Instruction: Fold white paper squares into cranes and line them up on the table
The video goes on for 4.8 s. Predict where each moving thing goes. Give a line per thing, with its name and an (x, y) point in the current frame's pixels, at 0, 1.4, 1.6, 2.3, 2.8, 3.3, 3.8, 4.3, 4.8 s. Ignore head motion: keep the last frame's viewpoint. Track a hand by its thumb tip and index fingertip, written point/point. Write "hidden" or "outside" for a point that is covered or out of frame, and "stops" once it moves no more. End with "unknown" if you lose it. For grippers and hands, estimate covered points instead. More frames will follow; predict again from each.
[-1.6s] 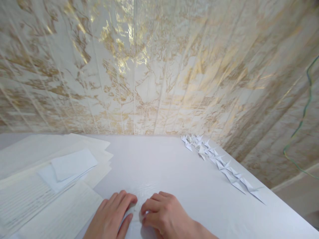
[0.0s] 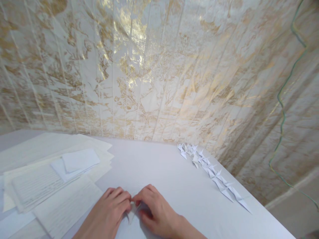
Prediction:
partly folded white paper crane: (132, 212) (138, 209) (137, 212) (139, 205) (139, 203) (138, 203) (140, 202) (140, 201) (141, 198)
right hand: (146, 215)/(130, 204) (144, 205)/(142, 207) (144, 203)/(142, 206) (145, 201)/(141, 195) (148, 199)/(139, 192) (148, 200)/(138, 191) (143, 209)/(140, 187) (150, 200)/(142, 184) (145, 204)/(140, 188)

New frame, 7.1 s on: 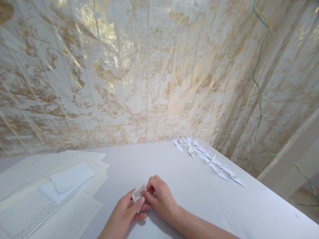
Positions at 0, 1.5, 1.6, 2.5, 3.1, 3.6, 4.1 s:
partly folded white paper crane: (139, 195) (136, 196) (137, 196) (140, 200) (139, 202) (139, 205) (141, 203)
left hand: (146, 195)/(147, 192) (146, 192)/(145, 199) (146, 193)/(146, 198) (148, 197)/(149, 208) (150, 200)/(152, 205) (150, 205)/(153, 208) (144, 195)/(151, 200)
right hand: (145, 194)/(147, 195) (141, 193)/(140, 199) (141, 193)/(141, 199) (143, 200)/(141, 192) (147, 196)/(138, 199) (148, 200)/(138, 201) (144, 194)/(137, 199)

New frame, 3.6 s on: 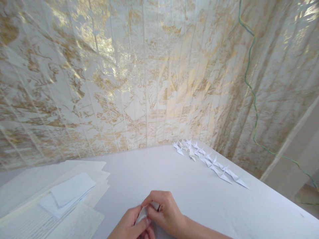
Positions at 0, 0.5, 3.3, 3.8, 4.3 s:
partly folded white paper crane: (143, 214) (144, 212) (146, 204) (147, 199) (146, 197)
left hand: (154, 213)/(157, 216) (147, 203)/(154, 208) unknown
right hand: (151, 208)/(141, 211) (147, 203)/(140, 208) (149, 193)/(147, 196) (153, 182)/(152, 186) (154, 184)/(152, 187)

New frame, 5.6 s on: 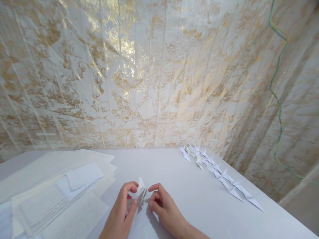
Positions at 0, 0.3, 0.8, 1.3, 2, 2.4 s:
partly folded white paper crane: (141, 193) (146, 191) (143, 199) (145, 205) (143, 213) (144, 214)
left hand: (137, 198)/(136, 191) (136, 197)/(136, 185) (139, 207)/(145, 190) (139, 209)/(142, 213) (140, 215)/(142, 215) (137, 207)/(141, 213)
right hand: (149, 205)/(148, 193) (151, 212)/(141, 207) (153, 214)/(144, 186) (153, 210)/(145, 197) (150, 217)/(144, 209) (150, 214)/(146, 212)

